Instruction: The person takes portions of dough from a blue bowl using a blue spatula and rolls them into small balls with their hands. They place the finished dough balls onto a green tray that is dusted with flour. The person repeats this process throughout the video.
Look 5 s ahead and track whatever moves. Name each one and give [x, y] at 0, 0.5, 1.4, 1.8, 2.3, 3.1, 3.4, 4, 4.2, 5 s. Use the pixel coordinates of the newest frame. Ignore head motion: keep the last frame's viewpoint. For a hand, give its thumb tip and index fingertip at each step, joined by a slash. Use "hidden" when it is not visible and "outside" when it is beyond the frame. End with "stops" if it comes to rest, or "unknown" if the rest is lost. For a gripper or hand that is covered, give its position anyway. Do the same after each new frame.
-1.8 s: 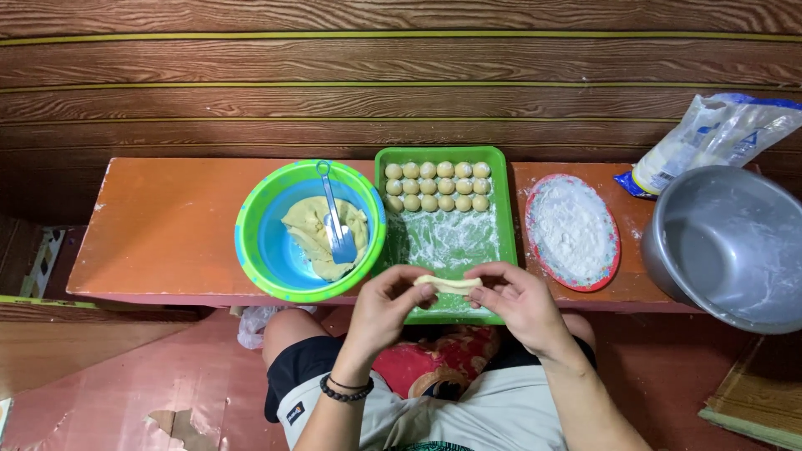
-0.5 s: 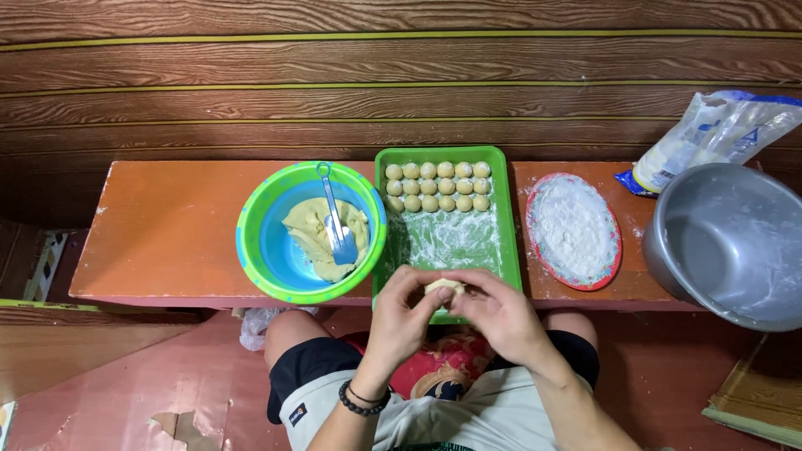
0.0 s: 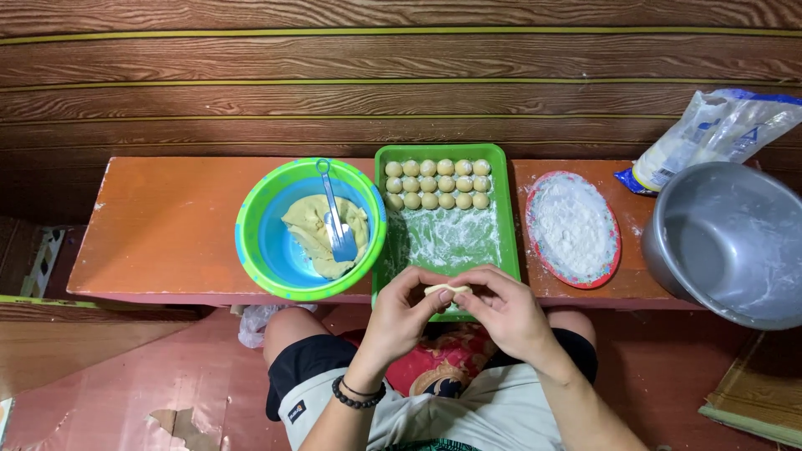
small piece of pale yellow dough: [447, 291] [448, 284] [448, 275] [444, 287] [448, 281] [461, 258] [449, 283] [450, 296] [447, 295] [446, 271]
left hand: [450, 291]/[450, 277] [434, 289]/[433, 267] [441, 287]/[434, 260] [452, 291]/[452, 275] [437, 292]/[437, 272] [456, 303]/[457, 263] [456, 292]/[452, 269] [448, 296]/[453, 293] [446, 294]/[447, 287] [427, 283]/[426, 264]
right hand: [460, 296]/[452, 273] [473, 288]/[466, 264] [461, 286]/[461, 255] [456, 295]/[449, 274] [469, 285]/[465, 261] [464, 279]/[468, 249] [461, 291]/[456, 265] [457, 306]/[445, 283] [454, 306]/[445, 282] [475, 274]/[470, 253]

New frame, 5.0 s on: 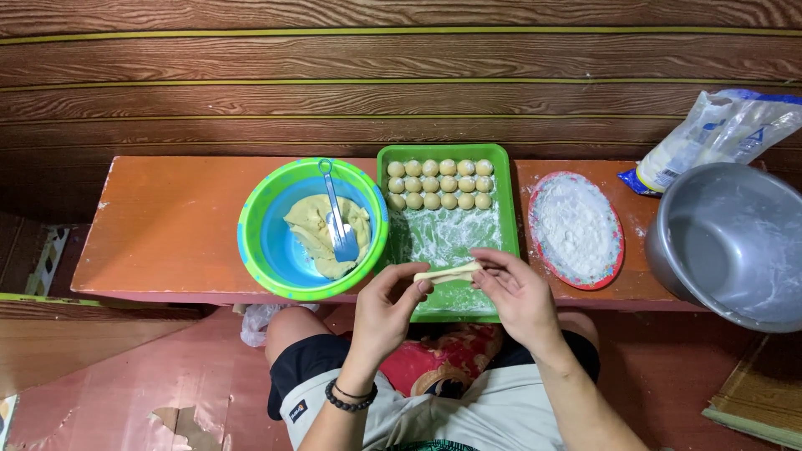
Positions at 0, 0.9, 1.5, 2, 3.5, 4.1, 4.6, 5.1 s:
small piece of pale yellow dough: [447, 273] [448, 287] [357, 248] [280, 216] [304, 229] [327, 234] [405, 243] [457, 242]
left hand: [428, 285]/[428, 266] [450, 289]/[450, 275] [357, 256]/[354, 242] [257, 233]/[272, 217] [308, 231]/[304, 217] [326, 239]/[326, 228] [394, 251]/[389, 231] [455, 290]/[446, 245]
right hand: [477, 276]/[472, 255] [460, 290]/[450, 272] [408, 263]/[403, 234] [360, 210]/[366, 210] [302, 237]/[297, 207] [328, 235]/[325, 220] [424, 240]/[421, 222] [460, 267]/[467, 235]

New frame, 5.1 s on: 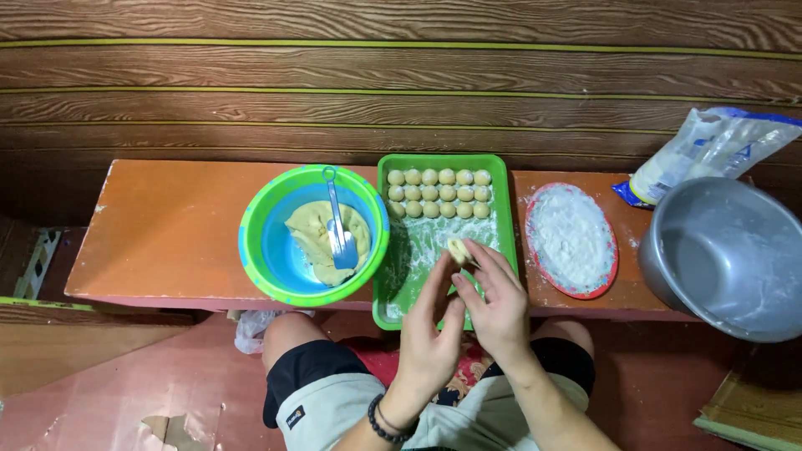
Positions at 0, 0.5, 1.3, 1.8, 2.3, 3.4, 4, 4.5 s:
small piece of pale yellow dough: [459, 251] [464, 281] [449, 272] [455, 263] [445, 284] [449, 291] [447, 297] [451, 292]
left hand: [457, 298]/[448, 254] [470, 290]/[466, 271] [433, 285]/[434, 262] [444, 305]/[447, 268] [450, 291]/[448, 277] [447, 303]/[446, 266] [443, 310]/[446, 276] [451, 305]/[451, 288]
right hand: [461, 276]/[468, 244] [469, 292]/[466, 267] [480, 281]/[478, 243] [453, 286]/[462, 254] [455, 292]/[451, 267] [453, 310]/[452, 270] [451, 307]/[448, 283] [459, 298]/[450, 279]

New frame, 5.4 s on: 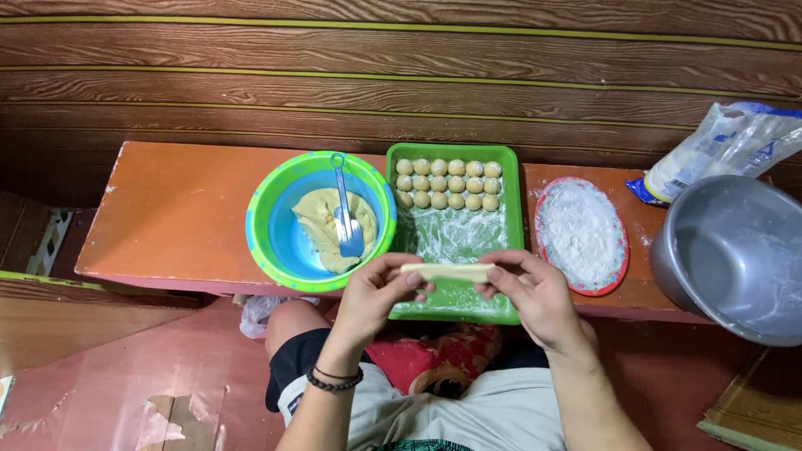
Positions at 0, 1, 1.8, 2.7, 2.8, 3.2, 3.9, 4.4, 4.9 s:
small piece of pale yellow dough: [447, 272] [449, 280] [440, 252] [444, 283] [440, 283] [433, 273] [429, 244] [440, 280] [442, 285]
left hand: [419, 278]/[421, 257] [456, 285]/[450, 271] [415, 281]/[411, 247] [441, 288]/[444, 274] [436, 287]/[440, 278] [417, 281]/[410, 246] [427, 280]/[405, 237] [452, 290]/[444, 264] [445, 297]/[445, 284]
right hand: [492, 274]/[484, 258] [463, 285]/[457, 265] [466, 277]/[465, 248] [451, 295]/[449, 271] [449, 296]/[446, 274] [458, 284]/[451, 260] [441, 289]/[450, 238] [455, 290]/[445, 270] [461, 292]/[453, 270]

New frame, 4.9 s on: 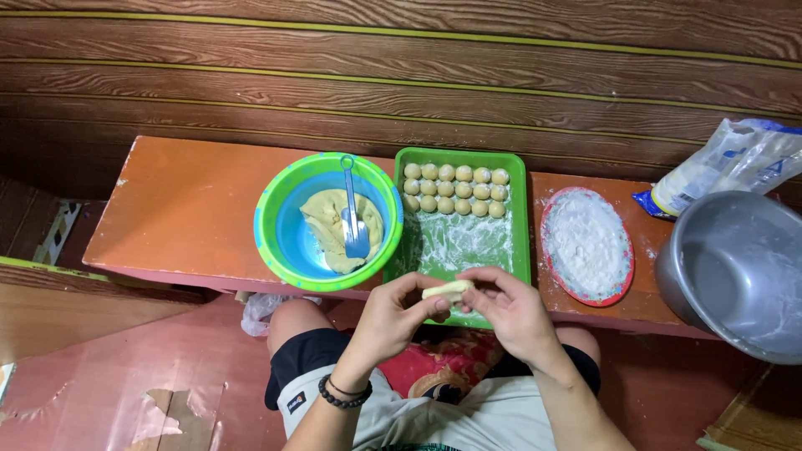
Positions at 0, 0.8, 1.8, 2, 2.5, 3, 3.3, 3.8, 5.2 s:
small piece of pale yellow dough: [447, 289] [450, 271] [451, 284] [444, 286] [449, 285] [447, 253] [457, 262] [444, 285] [433, 263]
left hand: [451, 301]/[451, 288] [427, 278]/[425, 259] [446, 287]/[439, 254] [458, 292]/[453, 274] [438, 294]/[439, 272] [438, 288]/[430, 249] [443, 297]/[438, 258] [453, 289]/[450, 272] [439, 278]/[428, 253]
right hand: [466, 297]/[459, 275] [484, 269]/[482, 253] [469, 289]/[463, 265] [461, 296]/[453, 273] [472, 286]/[467, 267] [458, 286]/[464, 258] [461, 279]/[465, 257] [455, 291]/[453, 271] [446, 321]/[455, 261]

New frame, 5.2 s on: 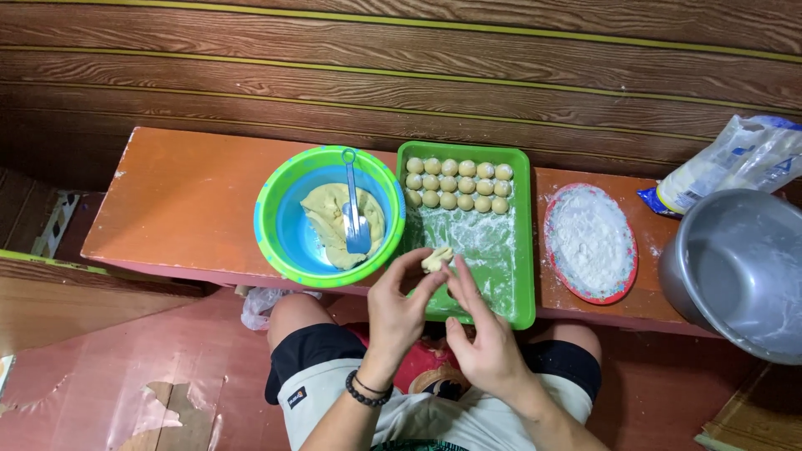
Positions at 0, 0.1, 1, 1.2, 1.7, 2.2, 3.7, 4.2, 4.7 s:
small piece of pale yellow dough: [437, 259] [434, 262] [355, 222] [350, 225] [341, 210] stops
left hand: [444, 275]/[432, 249] [433, 272]/[429, 254] [365, 236]/[364, 221] [353, 238]/[350, 219] [339, 214]/[336, 203] stops
right hand: [450, 318]/[460, 258] [461, 307]/[458, 259] [462, 282]/[458, 282] [547, 279]/[538, 261] [610, 264]/[608, 257] [581, 233]/[581, 233] [472, 187]/[470, 185] [466, 185]/[465, 184] [453, 185]/[451, 185]

